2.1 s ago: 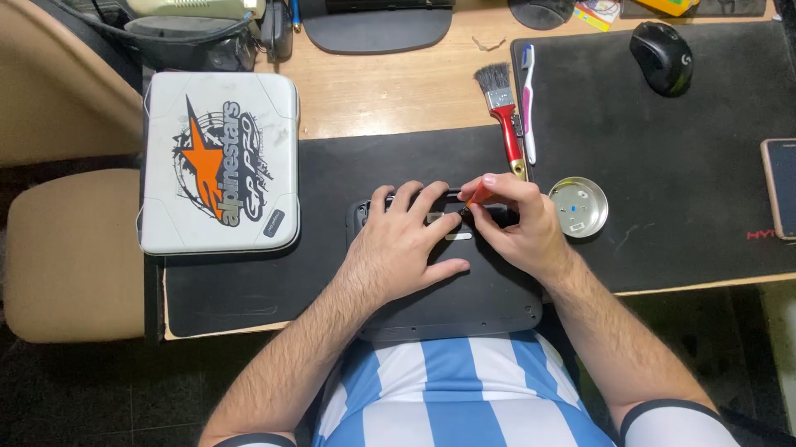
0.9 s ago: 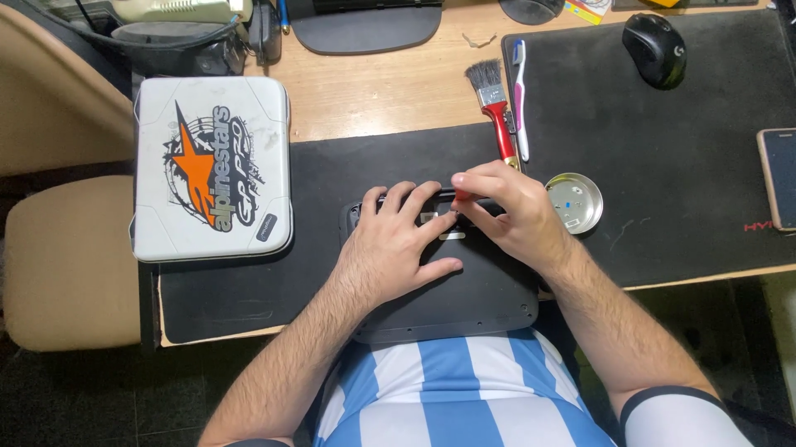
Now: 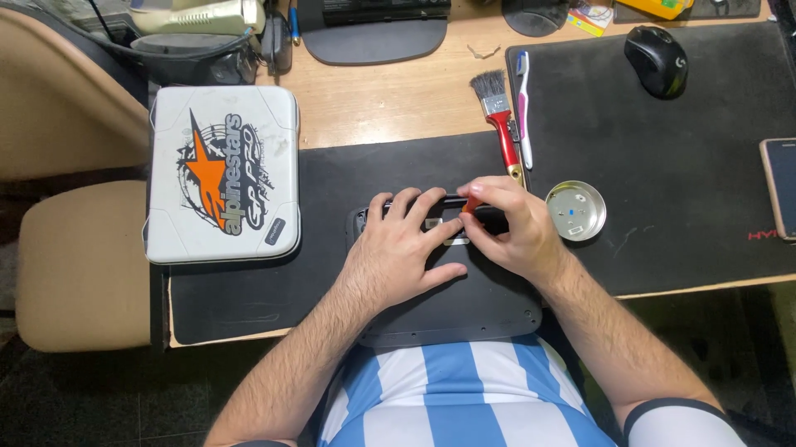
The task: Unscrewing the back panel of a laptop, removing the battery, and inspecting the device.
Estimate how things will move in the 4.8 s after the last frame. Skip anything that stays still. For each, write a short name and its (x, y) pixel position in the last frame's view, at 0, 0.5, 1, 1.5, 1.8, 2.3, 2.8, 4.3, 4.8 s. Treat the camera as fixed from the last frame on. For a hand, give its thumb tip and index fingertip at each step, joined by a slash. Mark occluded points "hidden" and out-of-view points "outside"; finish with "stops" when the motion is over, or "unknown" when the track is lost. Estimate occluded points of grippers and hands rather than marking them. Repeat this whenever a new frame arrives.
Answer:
right hand: (460, 210)/(467, 188) (460, 208)/(463, 190) (462, 206)/(479, 189) (463, 204)/(481, 190) (467, 205)/(484, 190) (461, 206)/(469, 190) (466, 205)/(485, 190) (462, 206)/(481, 192) (465, 207)/(473, 189)

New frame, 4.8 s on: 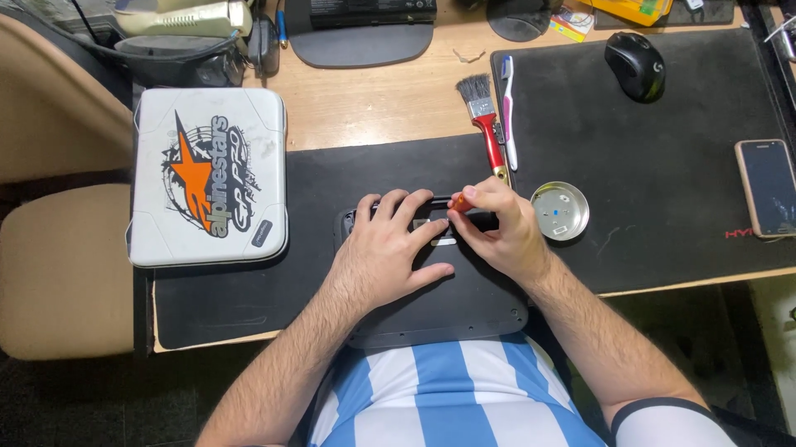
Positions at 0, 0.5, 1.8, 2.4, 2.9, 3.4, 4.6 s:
orange-red screwdriver: (460, 202) (463, 200) (582, 189) (593, 188) (601, 187) (482, 174) (449, 187)
left hand: (452, 269)/(440, 227) (453, 269)/(445, 224) (449, 269)/(445, 227) (448, 270)/(443, 226) (445, 268)/(427, 216) (419, 231)/(409, 206) (404, 226)/(407, 216)
right hand: (453, 209)/(459, 191) (455, 205)/(464, 180) (567, 191)/(614, 177) (579, 189)/(633, 173) (585, 188)/(644, 170) (467, 180)/(511, 138) (436, 201)/(468, 157)

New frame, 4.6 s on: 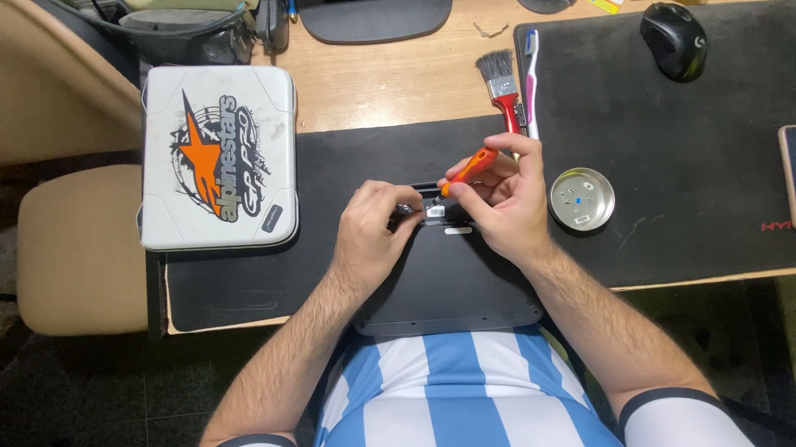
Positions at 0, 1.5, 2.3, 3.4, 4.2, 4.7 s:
orange-red screwdriver: (466, 173) (450, 188) (449, 190) (437, 188) stops
left hand: (417, 212)/(420, 202) (446, 228)/(432, 209) stops
right hand: (451, 187)/(487, 140) (441, 189)/(455, 172) (441, 190)/(451, 178) (435, 190)/(431, 178) stops

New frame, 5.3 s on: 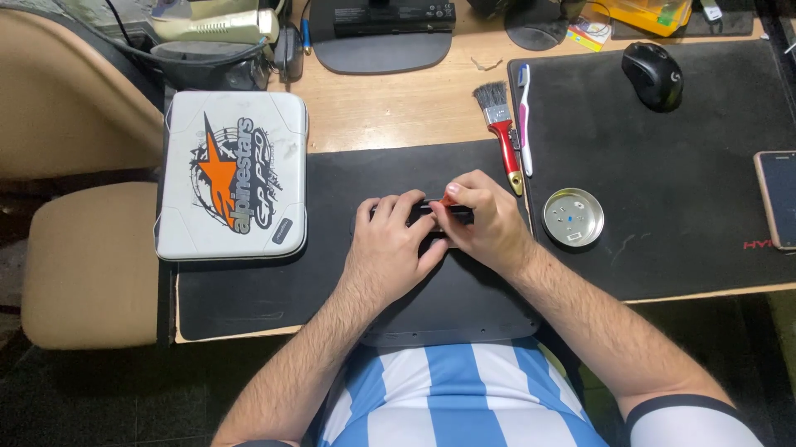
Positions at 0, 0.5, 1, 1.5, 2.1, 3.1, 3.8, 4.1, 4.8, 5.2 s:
orange-red screwdriver: (448, 200) (440, 202) (447, 201) (441, 201) (444, 199) (442, 202) (624, 188) (633, 193) (599, 200) (598, 200)
right hand: (436, 203)/(444, 189) (435, 205)/(434, 193) (438, 204)/(444, 190) (434, 205)/(435, 192) (439, 201)/(441, 190) (440, 204)/(441, 194) (621, 179)/(673, 169) (614, 198)/(683, 177) (582, 204)/(633, 185) (581, 203)/(632, 184)

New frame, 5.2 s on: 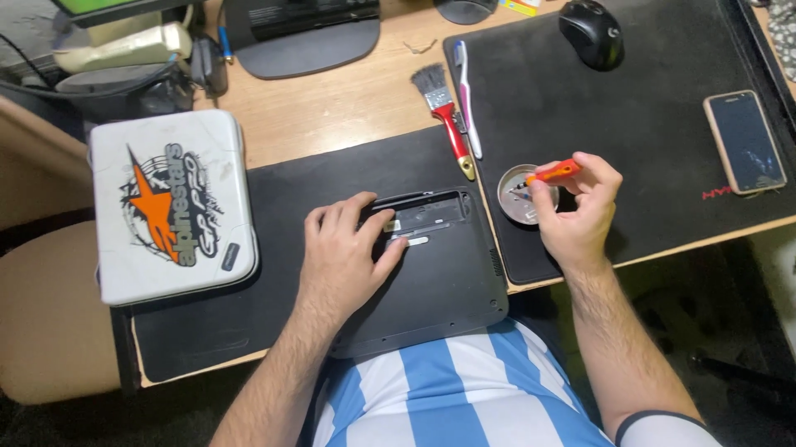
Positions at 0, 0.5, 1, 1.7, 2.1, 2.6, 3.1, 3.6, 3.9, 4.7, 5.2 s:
orange-red screwdriver: (549, 175) (560, 176) (453, 205) (437, 202) (454, 188) (424, 202) (423, 206) (424, 208) (422, 213) (421, 221) (477, 196)
left hand: (402, 239)/(388, 215) (399, 238)/(385, 216) (375, 226)/(368, 213) (330, 214)/(335, 209) (338, 258)/(324, 237) (384, 257)/(374, 240) (385, 248)/(383, 241) (384, 247)/(379, 245) (384, 247)/(380, 245) (387, 253)/(374, 237) (362, 274)/(307, 225)
right hand: (533, 180)/(578, 155) (549, 181)/(595, 163) (437, 222)/(483, 170) (427, 218)/(462, 164) (444, 200)/(484, 152) (415, 217)/(449, 164) (411, 223)/(441, 171) (410, 227)/(441, 173) (410, 229)/(440, 177) (407, 239)/(441, 193) (462, 203)/(516, 174)

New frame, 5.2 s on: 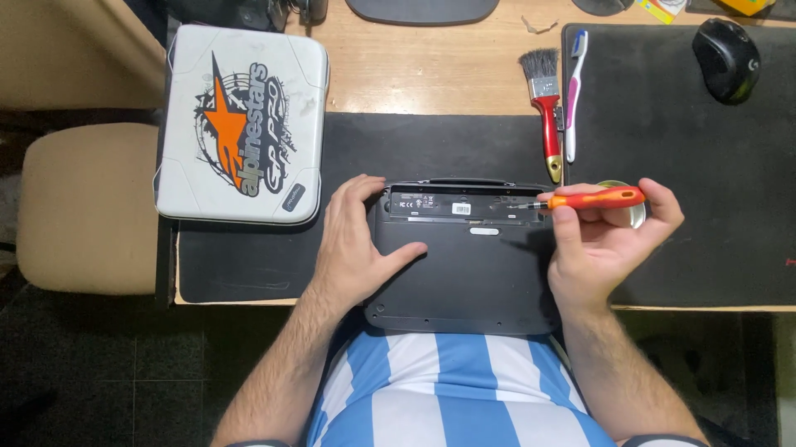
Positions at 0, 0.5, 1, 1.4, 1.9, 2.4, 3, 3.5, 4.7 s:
orange-red screwdriver: (581, 201) (617, 203) (599, 200) (557, 193) (415, 171) (410, 174) (395, 182) (389, 189) (389, 194)
left hand: (423, 248)/(381, 184) (423, 253)/(374, 213) (422, 253)/(374, 214) (424, 247)/(380, 207) (410, 242)/(386, 217) (408, 238)/(385, 216) (405, 236)/(384, 216) (408, 236)/(385, 214) (402, 234)/(388, 206)
right hand: (559, 204)/(638, 188) (594, 203)/(681, 195) (574, 204)/(650, 189) (531, 202)/(607, 168) (408, 186)/(418, 145) (407, 191)/(411, 152) (397, 195)/(384, 163) (385, 196)/(375, 171) (385, 200)/(381, 182)

